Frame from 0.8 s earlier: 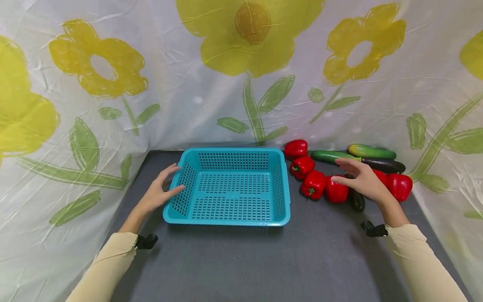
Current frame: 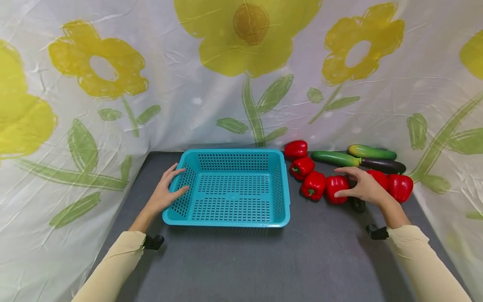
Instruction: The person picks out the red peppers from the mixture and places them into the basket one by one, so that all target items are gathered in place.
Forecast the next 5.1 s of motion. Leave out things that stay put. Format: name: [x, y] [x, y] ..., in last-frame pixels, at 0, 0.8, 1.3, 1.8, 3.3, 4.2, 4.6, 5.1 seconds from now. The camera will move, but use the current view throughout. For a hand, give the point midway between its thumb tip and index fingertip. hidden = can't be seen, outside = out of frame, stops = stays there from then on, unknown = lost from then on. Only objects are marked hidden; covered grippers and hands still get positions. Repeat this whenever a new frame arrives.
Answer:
red bell pepper: [337, 190] [337, 190] [337, 190] [337, 189] [342, 184] [337, 179] [335, 177] [331, 172]
right hand: [325, 183] [325, 184] [325, 184] [325, 184] [333, 180] [331, 174] [331, 171] [328, 166]

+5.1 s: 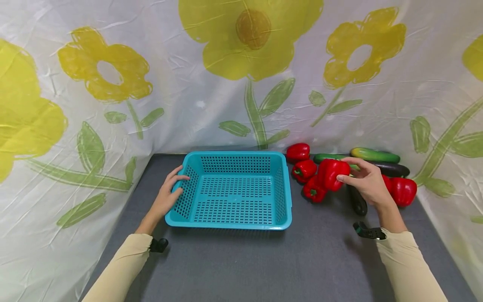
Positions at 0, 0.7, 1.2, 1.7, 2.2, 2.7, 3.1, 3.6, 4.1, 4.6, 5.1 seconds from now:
red bell pepper: [333, 174] [319, 172] [305, 170] [293, 162] [283, 160] [277, 164] [266, 164] [243, 163] [230, 169] [226, 176] [225, 181]
right hand: [330, 168] [313, 165] [297, 162] [285, 156] [276, 154] [271, 157] [260, 157] [239, 156] [225, 162] [221, 169] [219, 174]

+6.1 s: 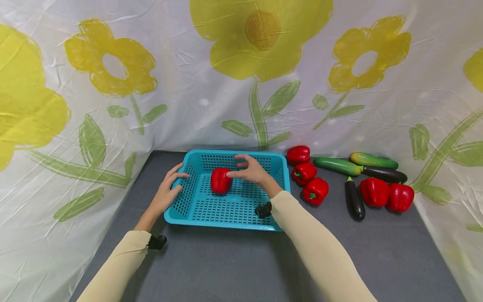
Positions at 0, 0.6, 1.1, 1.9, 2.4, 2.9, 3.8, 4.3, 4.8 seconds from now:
right hand: [224, 165] [233, 161] [242, 159] [273, 161] [292, 163] [307, 169] [322, 179] [318, 184] [311, 185]

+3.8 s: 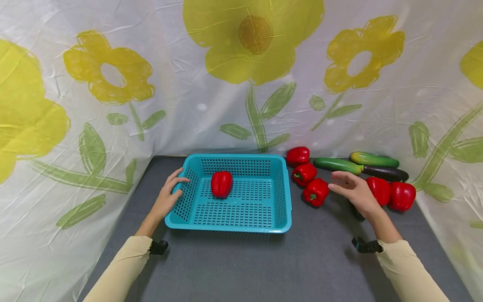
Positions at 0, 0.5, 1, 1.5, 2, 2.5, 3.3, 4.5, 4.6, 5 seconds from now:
red bell pepper: [315, 193] [315, 193] [315, 193] [314, 193] [317, 192] [321, 188] [318, 180] [315, 170] [311, 170] [300, 168]
right hand: [321, 180] [317, 185] [311, 185] [307, 187] [310, 185] [315, 182] [313, 181] [308, 170] [306, 170] [294, 167]

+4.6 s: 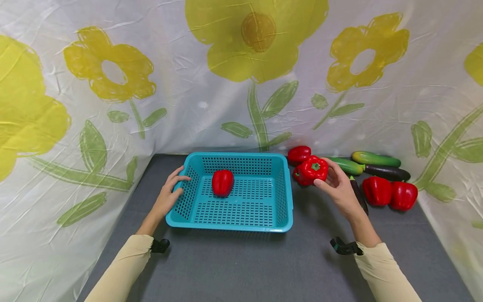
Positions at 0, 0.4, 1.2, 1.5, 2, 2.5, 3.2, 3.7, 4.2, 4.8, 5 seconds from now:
red bell pepper: [314, 169] [302, 168] [277, 159] [268, 163] [261, 162] [251, 162] [243, 168] [242, 174] [242, 178] stops
right hand: [308, 169] [295, 166] [273, 157] [266, 158] [259, 156] [248, 156] [240, 160] [238, 167] [237, 171] stops

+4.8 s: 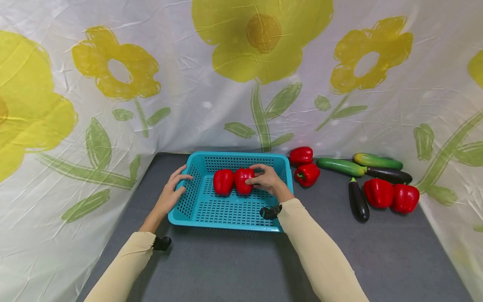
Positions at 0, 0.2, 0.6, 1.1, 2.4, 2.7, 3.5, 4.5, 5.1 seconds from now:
right hand: [240, 173] [239, 173] [239, 169] [245, 165] [272, 161] [281, 160] [300, 167] [305, 173] [298, 171]

